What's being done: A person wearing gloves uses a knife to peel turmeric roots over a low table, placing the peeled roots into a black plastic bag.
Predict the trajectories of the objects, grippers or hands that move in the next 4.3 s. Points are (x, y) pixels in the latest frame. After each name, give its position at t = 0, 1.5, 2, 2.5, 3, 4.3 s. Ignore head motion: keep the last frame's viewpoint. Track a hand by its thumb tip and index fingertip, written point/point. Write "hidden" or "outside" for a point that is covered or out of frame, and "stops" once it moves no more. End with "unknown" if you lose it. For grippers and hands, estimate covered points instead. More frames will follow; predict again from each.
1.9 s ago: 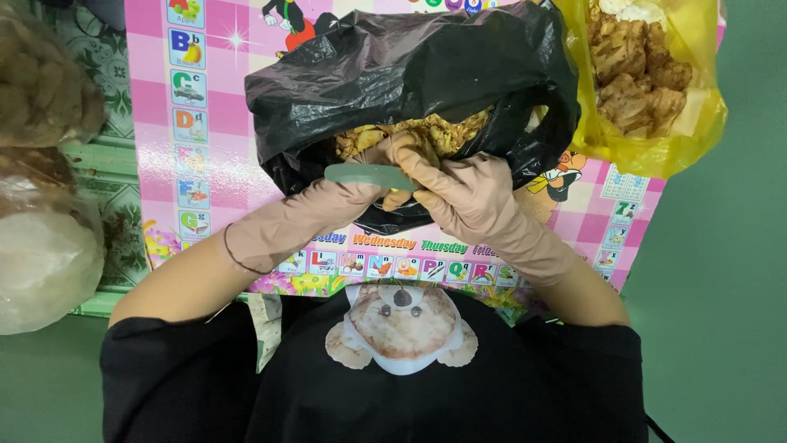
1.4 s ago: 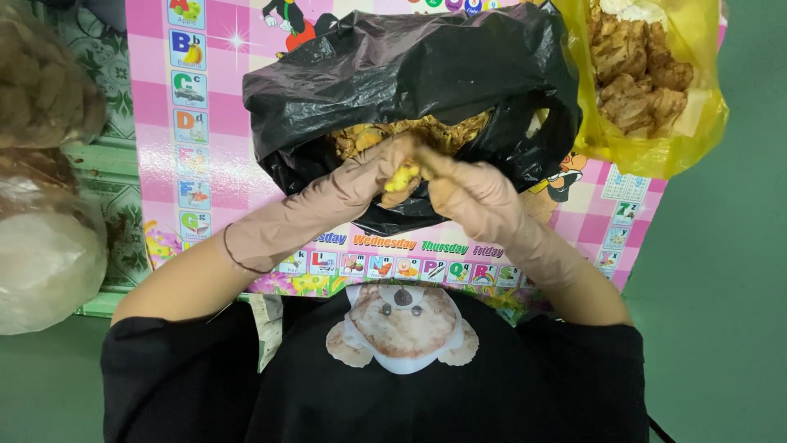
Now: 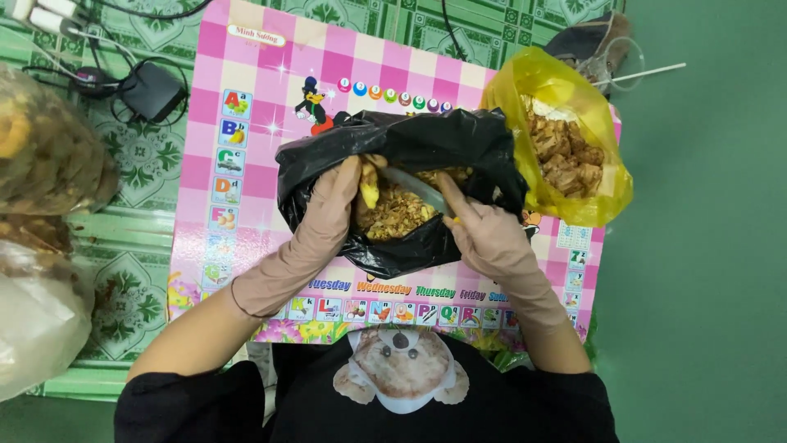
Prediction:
knife with yellow handle: (430, 197) (401, 267) (400, 266) (405, 268) (401, 272) (416, 232)
knobby turmeric root: (369, 185) (387, 248) (390, 246) (390, 242) (390, 244) (388, 236)
left hand: (350, 157)/(377, 185) (381, 226)/(409, 235) (381, 237)/(397, 228) (396, 241)/(393, 233) (403, 263)/(392, 246) (369, 227)/(393, 216)
right hand: (448, 225)/(441, 175) (420, 278)/(409, 236) (418, 276)/(404, 235) (416, 283)/(405, 237) (416, 282)/(402, 247) (425, 255)/(416, 219)

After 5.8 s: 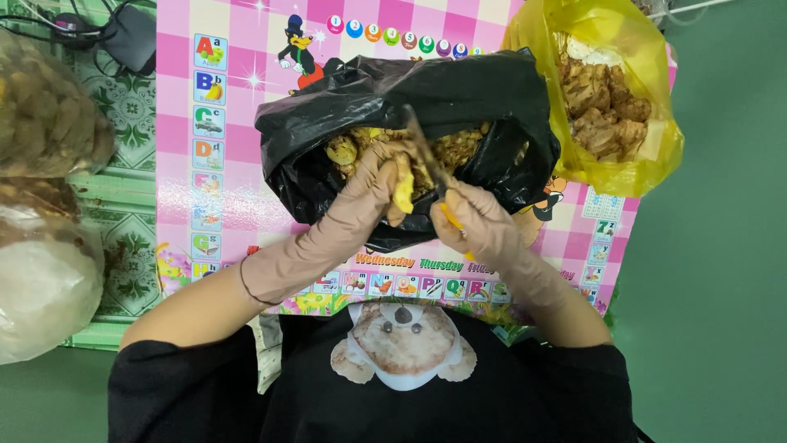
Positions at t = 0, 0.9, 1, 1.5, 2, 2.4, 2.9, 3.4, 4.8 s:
knife with yellow handle: (433, 170) (421, 204) (434, 195) (432, 191) (418, 206) (422, 202) (425, 148) (425, 148) (423, 159)
knobby turmeric root: (401, 187) (400, 195) (405, 192) (404, 182) (404, 173) (406, 166) (409, 156) (405, 151) (413, 148)
left hand: (386, 166)/(407, 155) (382, 179)/(401, 193) (396, 174)/(407, 183) (397, 164)/(410, 137) (395, 182)/(422, 136) (393, 179)/(415, 126) (396, 174)/(423, 136) (396, 140)/(418, 116) (408, 166)/(425, 108)
right hand: (451, 195)/(426, 187) (431, 229)/(432, 167) (434, 223)/(440, 164) (440, 218)/(439, 165) (434, 228)/(426, 178) (442, 224)/(434, 167) (455, 192)/(436, 149) (449, 189)/(438, 130) (464, 209)/(437, 168)

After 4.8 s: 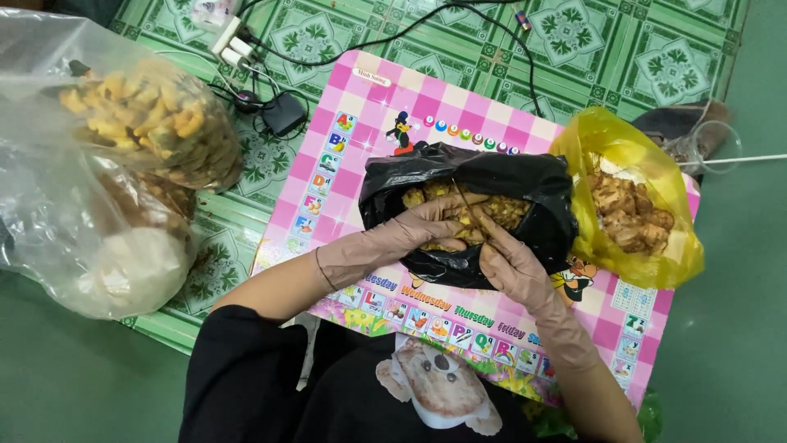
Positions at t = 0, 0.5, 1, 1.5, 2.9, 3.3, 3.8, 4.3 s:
knobby turmeric root: (461, 221) (463, 222) (455, 213) (441, 196) (442, 197) stops
left hand: (456, 233)/(474, 197) (455, 231)/(474, 196) (457, 217)/(467, 185) (446, 201)/(447, 178) (445, 200)/(450, 182) (446, 203)/(449, 181) (437, 199)/(448, 184) (440, 208)/(448, 182)

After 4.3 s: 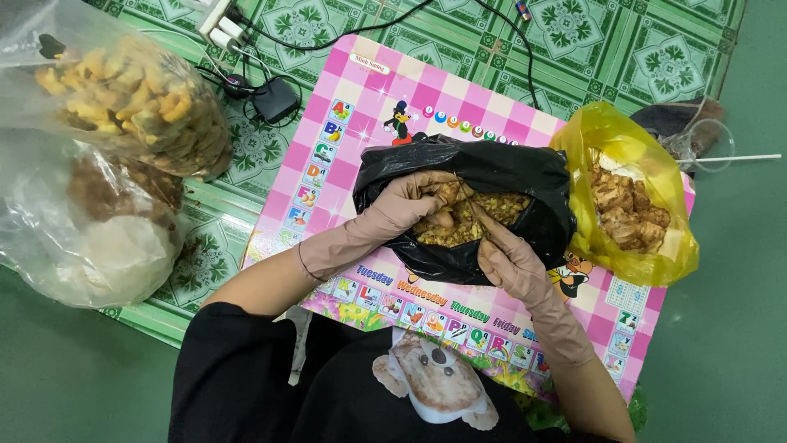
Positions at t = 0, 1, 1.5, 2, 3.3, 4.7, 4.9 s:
knife with yellow handle: (475, 217) (478, 235) (465, 257) (470, 257) (466, 260) (478, 240) (461, 247)
knobby turmeric root: (446, 197) (456, 225) (467, 228) (473, 234) (476, 237) (455, 230) (463, 231)
left hand: (440, 205)/(449, 179) (450, 256)/(456, 199) (457, 250)/(476, 206) (460, 257)/(480, 213) (451, 255)/(481, 225) (457, 241)/(466, 227) (458, 246)/(476, 229)
right hand: (486, 250)/(477, 209) (484, 262)/(480, 222) (480, 286)/(479, 238) (484, 278)/(485, 227) (472, 278)/(495, 231) (487, 259)/(494, 215) (476, 269)/(477, 230)

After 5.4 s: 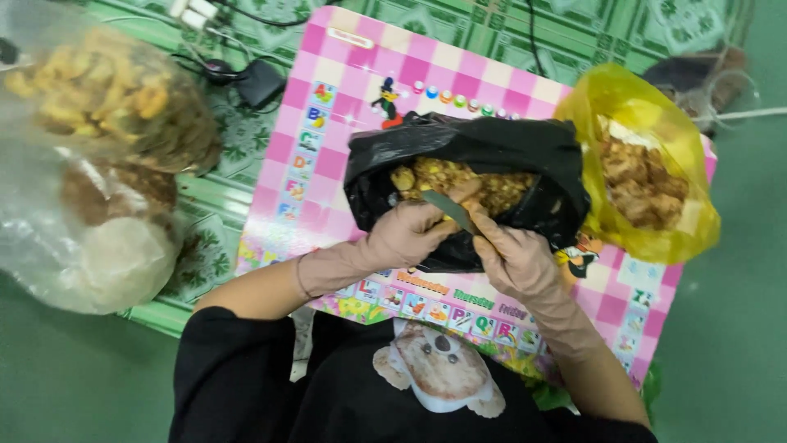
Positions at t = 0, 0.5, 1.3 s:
knife with yellow handle: (460, 217) (459, 209) (485, 211)
left hand: (458, 226)/(472, 205) (455, 214)/(471, 187) (449, 222)/(472, 181)
right hand: (481, 243)/(472, 212) (482, 237)/(475, 211) (497, 235)/(486, 201)

